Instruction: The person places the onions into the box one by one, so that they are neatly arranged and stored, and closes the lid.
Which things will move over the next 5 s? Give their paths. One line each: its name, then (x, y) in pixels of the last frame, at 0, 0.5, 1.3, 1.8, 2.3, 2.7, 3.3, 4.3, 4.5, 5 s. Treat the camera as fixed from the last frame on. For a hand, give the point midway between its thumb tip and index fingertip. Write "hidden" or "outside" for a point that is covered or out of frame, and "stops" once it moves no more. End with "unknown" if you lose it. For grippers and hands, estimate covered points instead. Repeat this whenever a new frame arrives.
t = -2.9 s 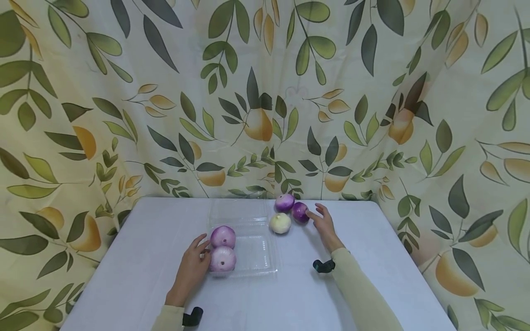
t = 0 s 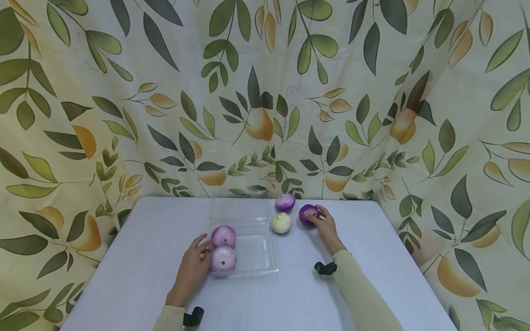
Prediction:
dark purple onion: (309, 215) (312, 214) (316, 214) (315, 216) (312, 218) (309, 222) (300, 224) (284, 230) (279, 232) (272, 233)
right hand: (321, 210) (325, 209) (329, 207) (328, 209) (323, 212) (320, 216) (312, 218) (296, 224) (292, 226) (284, 227)

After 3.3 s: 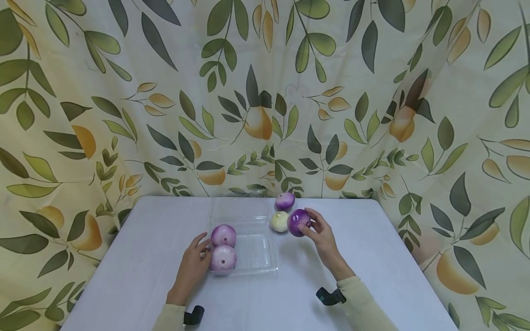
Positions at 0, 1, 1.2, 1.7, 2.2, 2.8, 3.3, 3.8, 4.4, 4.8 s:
dark purple onion: (299, 222) (283, 229) (278, 231) (271, 231) (264, 236) (257, 243) (254, 247) (250, 251) stops
right hand: (311, 217) (295, 223) (291, 225) (283, 225) (275, 230) (267, 236) (264, 241) (257, 245) (255, 249) (255, 250)

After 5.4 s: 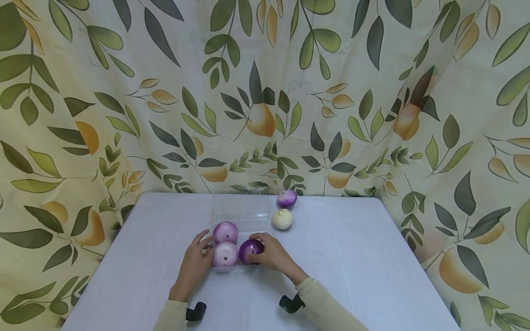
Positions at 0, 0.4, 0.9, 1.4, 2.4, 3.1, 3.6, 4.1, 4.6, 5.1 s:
right hand: (258, 247) (261, 246) (266, 239) (274, 227) (290, 218) (303, 213) (308, 215) (306, 214) (300, 212) (294, 213)

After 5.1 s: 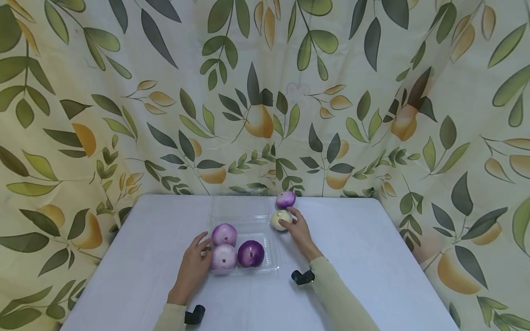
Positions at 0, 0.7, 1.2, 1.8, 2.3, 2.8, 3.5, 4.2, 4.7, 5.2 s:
cream and purple onion: (281, 220) (282, 220) (283, 220) (285, 218) (288, 217) (288, 218) (285, 219) (280, 222) (276, 226) (272, 227)
right hand: (293, 214) (292, 216) (293, 218) (296, 216) (299, 215) (300, 215) (296, 216) (292, 218) (288, 222) (283, 224)

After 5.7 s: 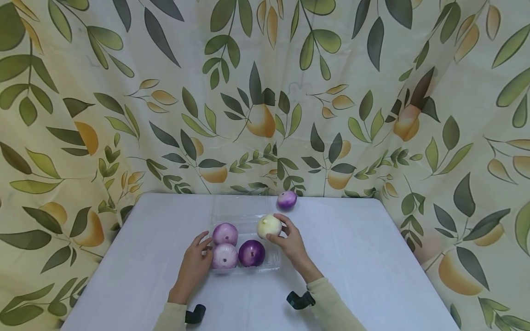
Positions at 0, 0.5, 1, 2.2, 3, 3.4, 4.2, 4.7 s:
cream and purple onion: (269, 227) (265, 228) (262, 228) (258, 227) (257, 230) (257, 232) (259, 236) (259, 236)
right hand: (280, 225) (274, 225) (272, 224) (265, 224) (265, 225) (263, 228) (271, 222) (276, 216)

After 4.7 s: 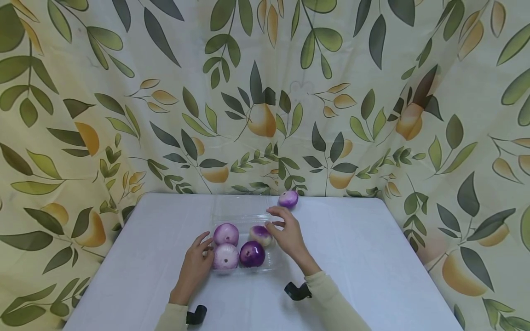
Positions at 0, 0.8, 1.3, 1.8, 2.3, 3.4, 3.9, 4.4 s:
right hand: (277, 217) (292, 209) (303, 208) (314, 206) (314, 204) (309, 198) (304, 197) (302, 194)

